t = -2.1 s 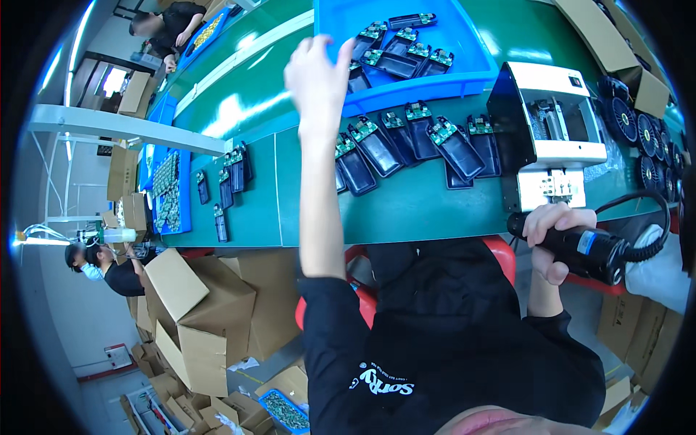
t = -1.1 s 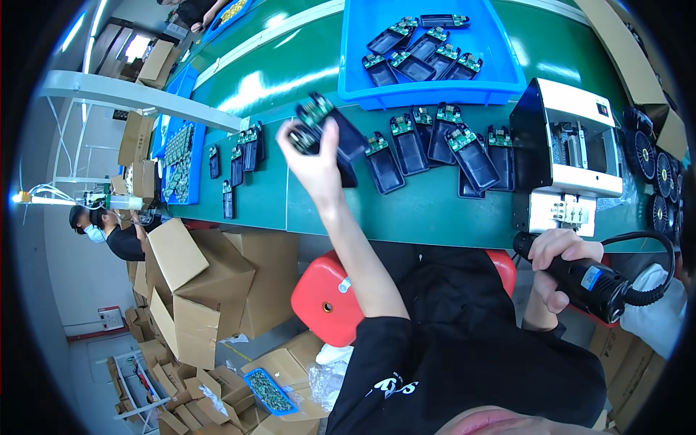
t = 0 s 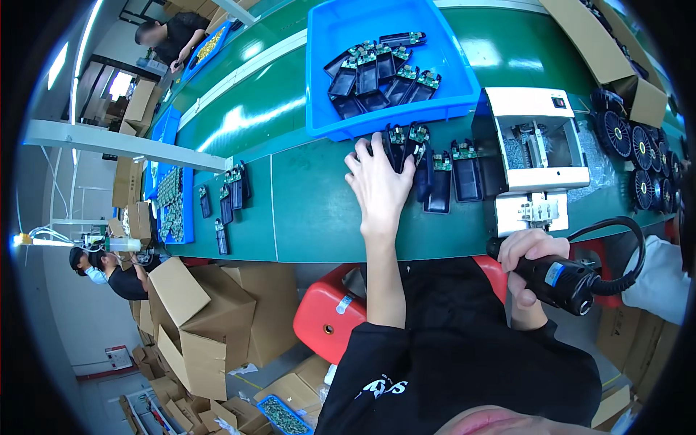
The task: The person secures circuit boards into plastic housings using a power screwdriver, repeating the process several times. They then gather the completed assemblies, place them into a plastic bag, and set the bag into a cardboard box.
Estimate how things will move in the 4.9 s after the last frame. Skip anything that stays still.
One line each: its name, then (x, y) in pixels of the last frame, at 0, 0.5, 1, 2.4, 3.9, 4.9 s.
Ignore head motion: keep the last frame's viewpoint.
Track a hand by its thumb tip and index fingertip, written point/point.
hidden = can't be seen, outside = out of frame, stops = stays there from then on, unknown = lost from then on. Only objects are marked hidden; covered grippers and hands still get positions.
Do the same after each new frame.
bunch of black housings with circuit boards: (409, 156) (383, 156) (406, 39) (382, 31) stops
bunch of black housings with circuit boards: (448, 177) (448, 177) (448, 177) (448, 177) (355, 58) (358, 64)
black housing with green circuit board: hidden hidden (492, 168) (492, 168) (492, 168) (450, 175)
left hand: (407, 155)/(370, 135) (381, 157)/(355, 133) (401, 41)/(388, 24) (405, 210)/(451, 192) (337, 65)/(352, 49) (422, 176)/(435, 171)

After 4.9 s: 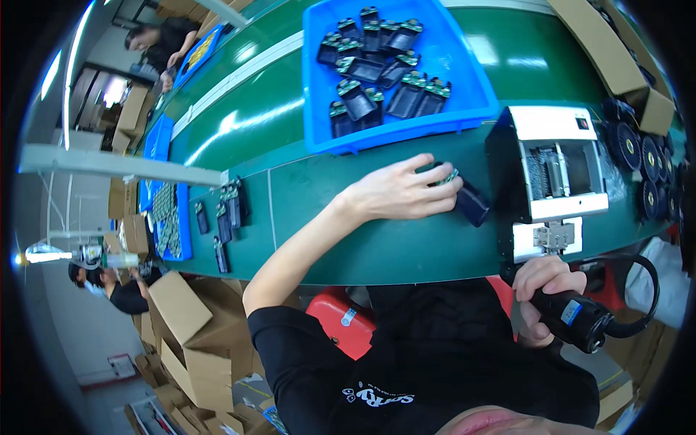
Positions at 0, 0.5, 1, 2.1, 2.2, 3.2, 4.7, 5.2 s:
black power screwdriver: (563, 311) (567, 293) (563, 294) (637, 287) (636, 284) (529, 293) (565, 295) (598, 309)
black housing with green circuit board: (463, 196) (347, 98) (342, 108) hidden hidden hidden hidden hidden
black housing with green circuit board: (233, 204) (233, 204) (233, 204) (392, 238) (394, 239) (470, 269) (467, 263) (473, 167)
left hand: (433, 195)/(447, 190) (344, 84)/(340, 75) (235, 195)/(232, 178) (383, 225)/(385, 206) (386, 225)/(388, 206) (464, 256)/(465, 242) (463, 240)/(464, 228) (380, 177)/(375, 175)
right hand: (527, 341)/(552, 289) (551, 340)/(575, 262) (535, 338)/(564, 258) (632, 362)/(637, 261) (630, 358)/(635, 258) (511, 367)/(501, 271) (533, 353)/(533, 263) (587, 357)/(591, 288)

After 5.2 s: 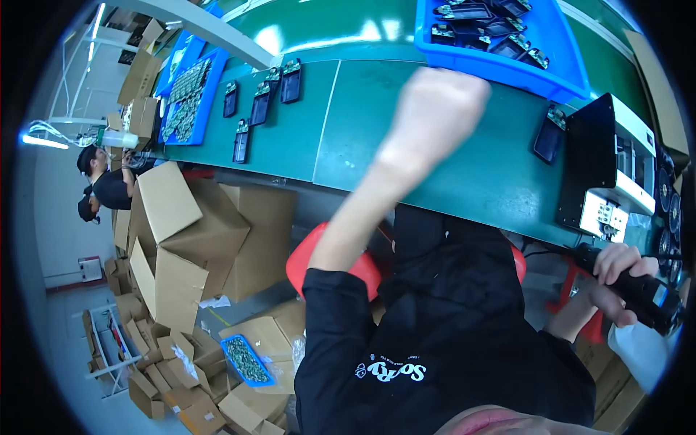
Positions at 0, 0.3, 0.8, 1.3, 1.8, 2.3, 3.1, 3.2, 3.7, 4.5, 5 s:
black power screwdriver: (636, 291) (640, 279) (659, 305) (670, 270) (657, 284) (622, 248) (610, 243) (612, 236) (603, 234) (640, 264) (648, 274)
black housing with green circuit board: (290, 83) (290, 83) (277, 87) (342, 110) (474, 196) (518, 232) (520, 232) (522, 230) (518, 231) (499, 126) (499, 126)
black housing with green circuit board: (273, 80) (273, 80) (273, 80) (273, 80) (273, 80) (273, 80) (273, 80) (273, 80) (273, 80) (273, 80) (265, 103)
left hand: (475, 100)/(470, 97) (284, 66)/(284, 51) (280, 73)/(281, 62) (339, 97)/(341, 79) (471, 181)/(478, 161) (517, 219)/(524, 202) (519, 218)/(526, 201) (520, 218)/(527, 200) (523, 220)/(529, 204) (280, 60)/(281, 44) (262, 101)/(259, 87)
right hand: (620, 337)/(633, 271) (630, 320)/(636, 258) (640, 371)/(671, 295) (666, 320)/(670, 246) (650, 355)/(663, 268) (598, 332)/(611, 232) (583, 312)/(588, 217) (587, 307)/(589, 214) (597, 272)/(590, 206) (637, 296)/(633, 245) (639, 309)/(642, 251)

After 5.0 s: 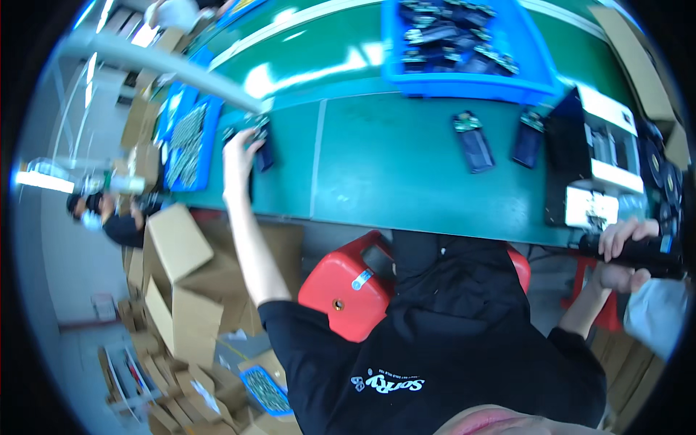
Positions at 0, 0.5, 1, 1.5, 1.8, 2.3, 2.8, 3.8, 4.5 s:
black power screwdriver: (644, 251) (667, 254) (661, 242) (619, 231) (606, 222) (601, 220) (594, 217) (625, 249) (661, 271)
black housing with green circuit board: (262, 145) (378, 192) (430, 207) (513, 237) (517, 237) (518, 237) (517, 237) (453, 132) (451, 134)
left hand: (259, 142)/(255, 130) (369, 180)/(373, 158) (426, 191)/(428, 172) (516, 224)/(520, 206) (516, 225)/(519, 206) (517, 225)/(520, 206) (516, 222)/(520, 204) (449, 116)/(440, 102) (265, 128)/(263, 114)

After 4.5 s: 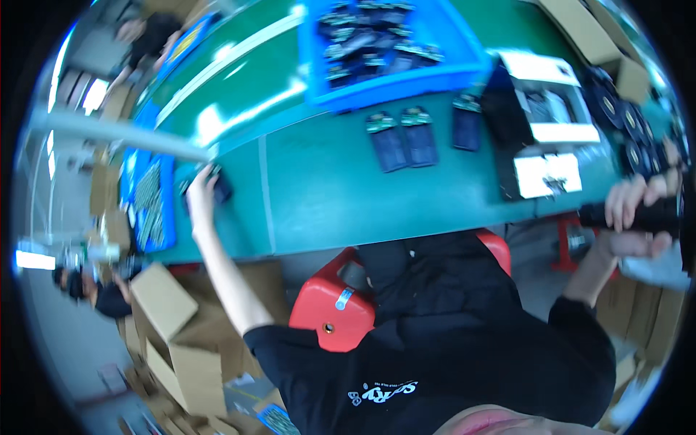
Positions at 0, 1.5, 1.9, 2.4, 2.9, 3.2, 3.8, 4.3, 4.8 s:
black power screwdriver: (642, 215) (578, 204) (557, 195) (552, 195) (541, 191) (574, 200) (613, 210) (629, 201) (638, 199)
black housing with green circuit board: (219, 186) (473, 225) (475, 225) (474, 224) (474, 226) (424, 232) (355, 145) stops
black housing with green circuit board: (206, 237) (206, 237) (206, 237) (206, 237) (206, 237) (206, 237) (206, 237) (206, 237) (222, 230)
left hand: (213, 178)/(209, 164) (467, 212)/(466, 195) (469, 214)/(466, 195) (469, 214)/(466, 196) (470, 213)/(468, 196) (419, 220)/(415, 203) (254, 152)/(256, 145) (198, 230)/(200, 213) (209, 226)/(203, 215)
right hand: (661, 253)/(646, 196) (579, 291)/(546, 191) (552, 285)/(515, 189) (545, 283)/(508, 191) (531, 271)/(502, 187) (591, 266)/(560, 186) (649, 251)/(627, 186) (660, 253)/(645, 182) (660, 268)/(641, 183)

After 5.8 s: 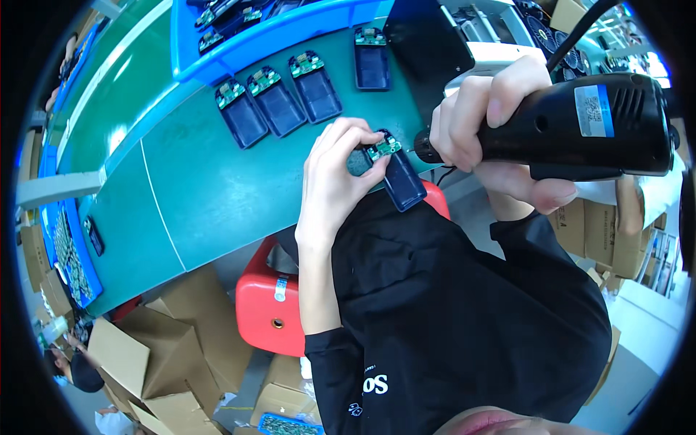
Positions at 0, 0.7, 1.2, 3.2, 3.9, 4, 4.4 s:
black power screwdriver: (555, 128) (505, 126) (499, 111) (614, 134) (609, 128) (606, 129) (596, 154)
black housing with green circuit board: (396, 172) (399, 172) (400, 169) (210, 133) stops
black housing with green circuit board: (94, 236) (94, 236) (94, 236) (145, 237) (240, 208) (267, 195) (377, 176)
left hand: (379, 158)/(374, 139) (382, 158)/(373, 141) (388, 159)/(376, 140) (133, 228)/(124, 218) (218, 194)/(207, 181) (248, 184)/(233, 170) (369, 164)/(355, 147)
right hand: (568, 245)/(501, 110) (521, 243)/(439, 126) (516, 227)/(433, 115) (652, 210)/(622, 113) (638, 216)/(605, 109) (636, 218)/(602, 111) (644, 239)/(614, 135)

